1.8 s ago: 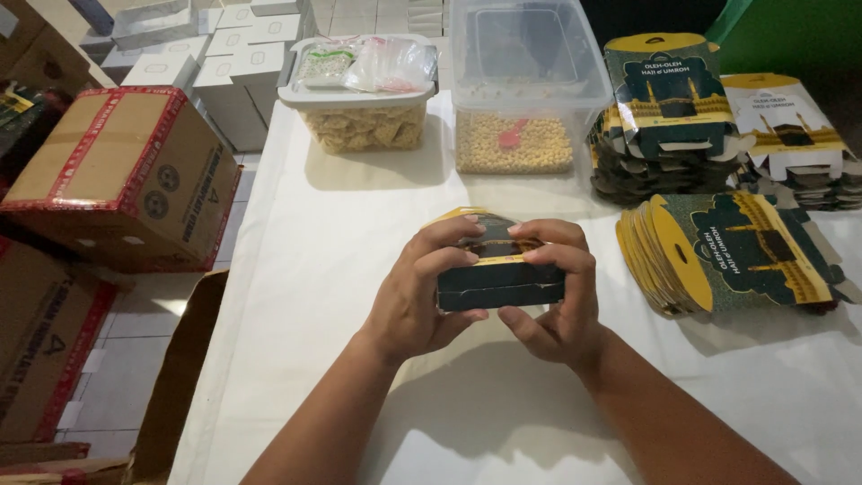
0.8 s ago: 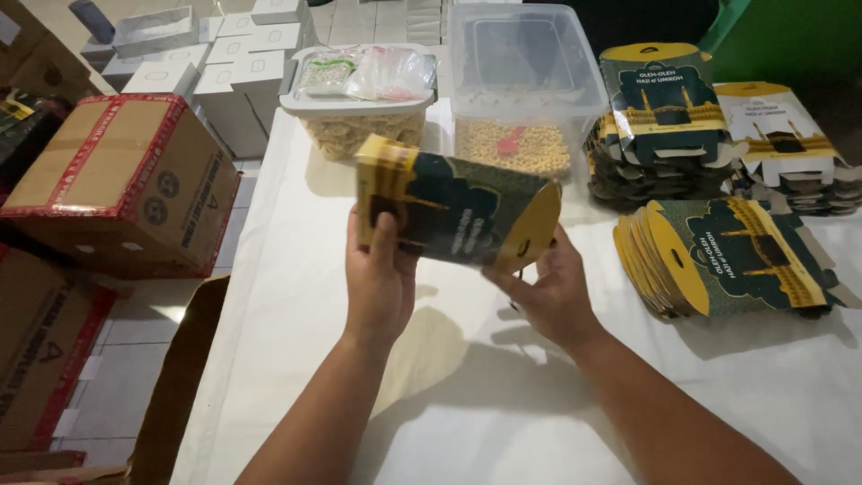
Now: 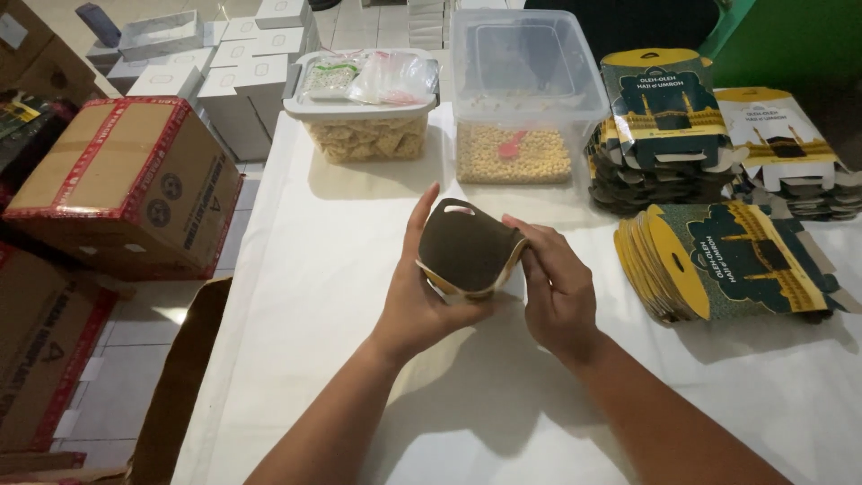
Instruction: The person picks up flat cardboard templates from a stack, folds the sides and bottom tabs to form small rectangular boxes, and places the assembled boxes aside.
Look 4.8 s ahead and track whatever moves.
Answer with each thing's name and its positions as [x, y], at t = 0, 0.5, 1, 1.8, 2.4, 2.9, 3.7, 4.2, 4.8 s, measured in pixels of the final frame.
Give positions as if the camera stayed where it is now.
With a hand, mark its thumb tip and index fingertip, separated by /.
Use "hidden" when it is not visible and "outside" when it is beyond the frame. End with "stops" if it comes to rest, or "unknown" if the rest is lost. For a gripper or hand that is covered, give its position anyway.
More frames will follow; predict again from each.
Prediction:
green and yellow cardboard gift box: [470, 255] [456, 265] [468, 273] [466, 261] [466, 264] [473, 267] [466, 265] [461, 248] [422, 242]
left hand: [502, 313]/[432, 188] [466, 286]/[472, 207] [483, 296]/[469, 214] [429, 244]/[433, 209] [452, 257]/[434, 238] [467, 253]/[436, 273] [443, 239]/[434, 249] [458, 242]/[437, 196] [375, 276]/[344, 220]
right hand: [531, 250]/[507, 221] [550, 246]/[539, 235] [520, 313]/[496, 260] [513, 254]/[523, 231] [495, 273]/[521, 232] [472, 280]/[485, 230] [509, 271]/[506, 236] [481, 268]/[550, 190] [448, 318]/[466, 272]

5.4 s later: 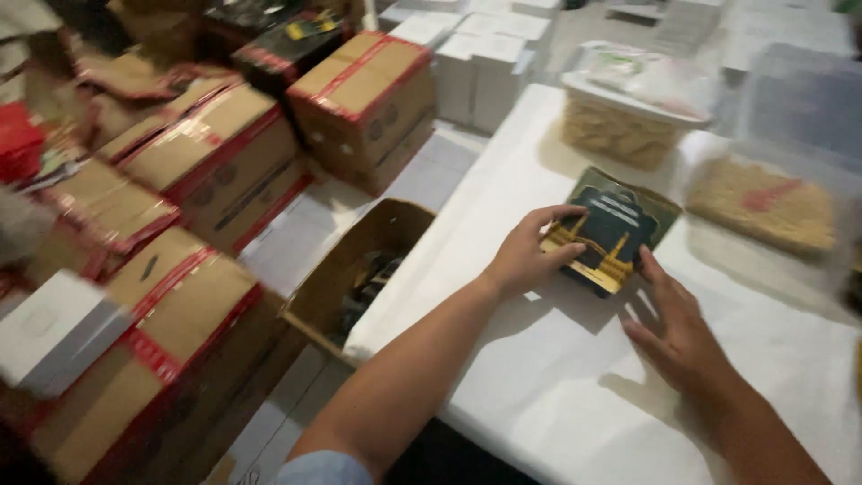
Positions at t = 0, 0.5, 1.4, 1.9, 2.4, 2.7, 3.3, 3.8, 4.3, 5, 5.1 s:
green and yellow cardboard gift box: [609, 232] [355, 202] hidden hidden hidden hidden hidden hidden hidden hidden hidden
green and yellow cardboard gift box: outside outside outside outside outside outside [717, 223] [720, 229] [729, 220] [759, 241] [754, 242]
left hand: [580, 248]/[585, 212] [340, 216]/[334, 196] [702, 284]/[714, 246] [696, 309]/[700, 285] [700, 293]/[706, 278] [644, 210]/[710, 249] [664, 223]/[655, 207] [670, 257]/[658, 199] [688, 285]/[662, 166] [688, 285]/[704, 253] [686, 282]/[699, 254]
right hand: [626, 323]/[643, 249] [618, 336]/[611, 292] [788, 321]/[815, 315] outside outside outside [781, 259]/[700, 267] [728, 279]/[727, 232] [732, 286]/[836, 229] [712, 277]/[726, 244] [705, 282]/[712, 254]

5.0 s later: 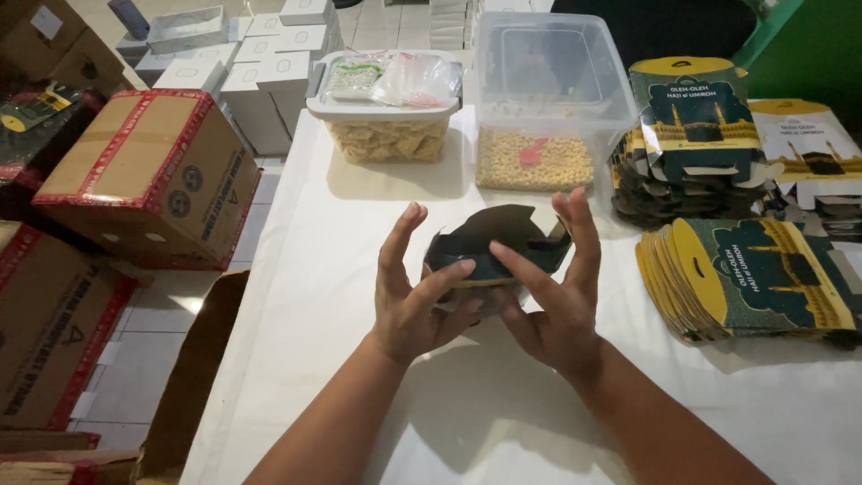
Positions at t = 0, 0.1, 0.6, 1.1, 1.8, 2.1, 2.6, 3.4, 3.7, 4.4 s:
green and yellow cardboard gift box: [493, 263] [491, 264] [487, 266] [488, 267] [478, 261] [486, 259] [491, 264] [486, 257] [472, 271] [507, 256]
left hand: [483, 298]/[475, 270] [480, 297]/[473, 271] [474, 287]/[470, 264] [471, 286]/[468, 263] [476, 271]/[469, 227] [502, 306]/[511, 273] [505, 311]/[483, 261] [501, 307]/[494, 289] [445, 274]/[420, 200] [520, 323]/[492, 268]
right hand: [497, 284]/[492, 251] [495, 289]/[485, 265] [514, 299]/[539, 239] [509, 293]/[538, 254] [518, 288]/[551, 255] [498, 305]/[549, 274] [517, 276]/[517, 273] [501, 307]/[504, 287] [485, 310]/[528, 292] [507, 303]/[511, 287]

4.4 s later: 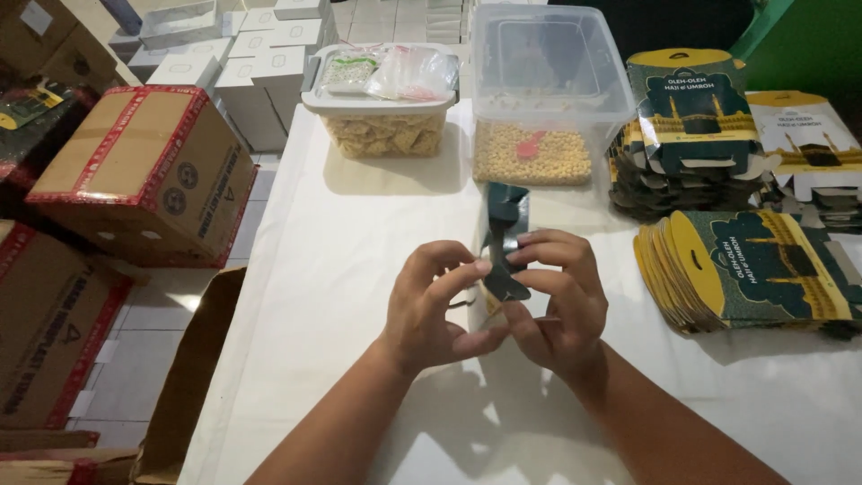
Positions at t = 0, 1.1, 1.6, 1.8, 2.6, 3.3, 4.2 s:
green and yellow cardboard gift box: [502, 249] [486, 243] [493, 247] [494, 240] [495, 247] [496, 249] [474, 244]
left hand: [517, 317]/[488, 262] [498, 295]/[471, 258] [475, 263]/[452, 241] [479, 266]/[470, 247] [494, 279]/[484, 259] [479, 272]/[481, 247] [484, 279]/[487, 255]
right hand: [503, 297]/[507, 281] [494, 310]/[482, 274] [537, 275]/[534, 243] [499, 275]/[509, 258] [499, 258]/[511, 266] [515, 254]/[497, 245] [498, 264]/[495, 243]

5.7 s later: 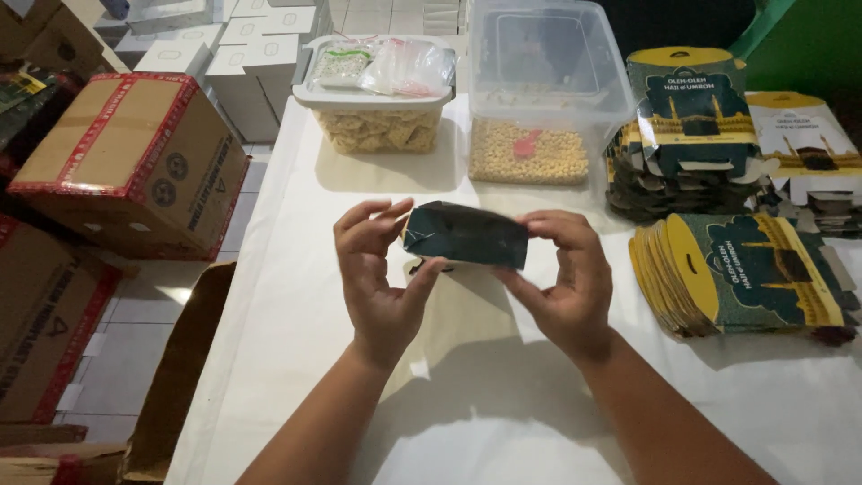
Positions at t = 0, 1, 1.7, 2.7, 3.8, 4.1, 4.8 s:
green and yellow cardboard gift box: [465, 237] [474, 261] [481, 257] [479, 257] [483, 263] [484, 265] [488, 254]
left hand: [442, 261]/[391, 220] [493, 322]/[461, 248] [483, 309]/[461, 270] [497, 308]/[479, 238] [463, 327]/[463, 254] [478, 316]/[461, 254] [486, 302]/[468, 240]
right hand: [498, 265]/[533, 221] [506, 333]/[499, 276] [493, 272]/[510, 227] [503, 267]/[506, 226] [478, 309]/[508, 247] [473, 310]/[509, 251] [478, 293]/[515, 242]

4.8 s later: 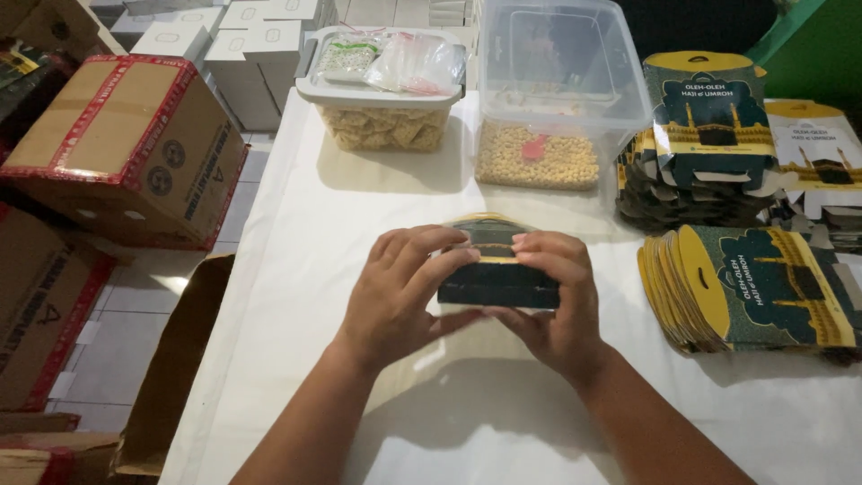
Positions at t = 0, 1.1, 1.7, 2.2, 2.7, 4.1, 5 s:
green and yellow cardboard gift box: [496, 267] [475, 259] [471, 277] [466, 279] [459, 263] [478, 266] [473, 271]
left hand: [491, 315]/[475, 252] [489, 308]/[429, 199] [476, 292]/[446, 211] [481, 296]/[449, 212] [431, 250]/[437, 205] [458, 278]/[414, 205] [463, 283]/[440, 272]
right hand: [483, 307]/[525, 256] [508, 283]/[523, 207] [556, 254]/[550, 247] [536, 298]/[523, 260] [507, 267]/[504, 230] [503, 279]/[549, 212] [483, 281]/[520, 246]

